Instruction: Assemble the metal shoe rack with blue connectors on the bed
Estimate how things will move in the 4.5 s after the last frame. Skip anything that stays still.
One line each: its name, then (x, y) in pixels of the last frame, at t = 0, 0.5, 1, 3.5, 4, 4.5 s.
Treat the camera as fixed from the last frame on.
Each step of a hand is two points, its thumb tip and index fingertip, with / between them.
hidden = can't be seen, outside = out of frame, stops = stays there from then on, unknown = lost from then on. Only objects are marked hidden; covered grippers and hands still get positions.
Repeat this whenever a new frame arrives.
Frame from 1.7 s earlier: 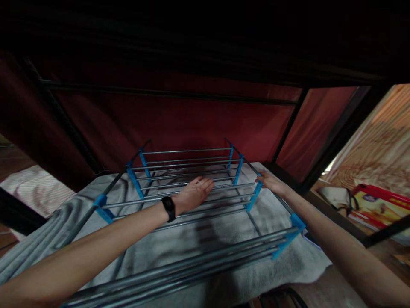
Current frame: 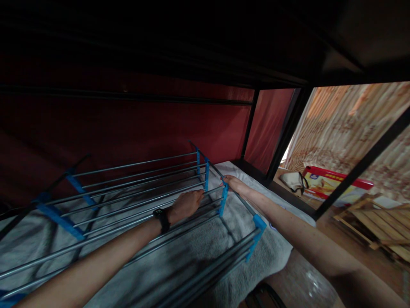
metal shoe rack with blue connectors: (154, 225) (154, 225) (153, 224) (159, 236) (146, 238) (147, 239)
left hand: (203, 196)/(203, 200) (206, 195)/(207, 201) (205, 194)/(205, 201) (126, 201)/(133, 187) outside/(0, 243) (15, 269)/(18, 253)

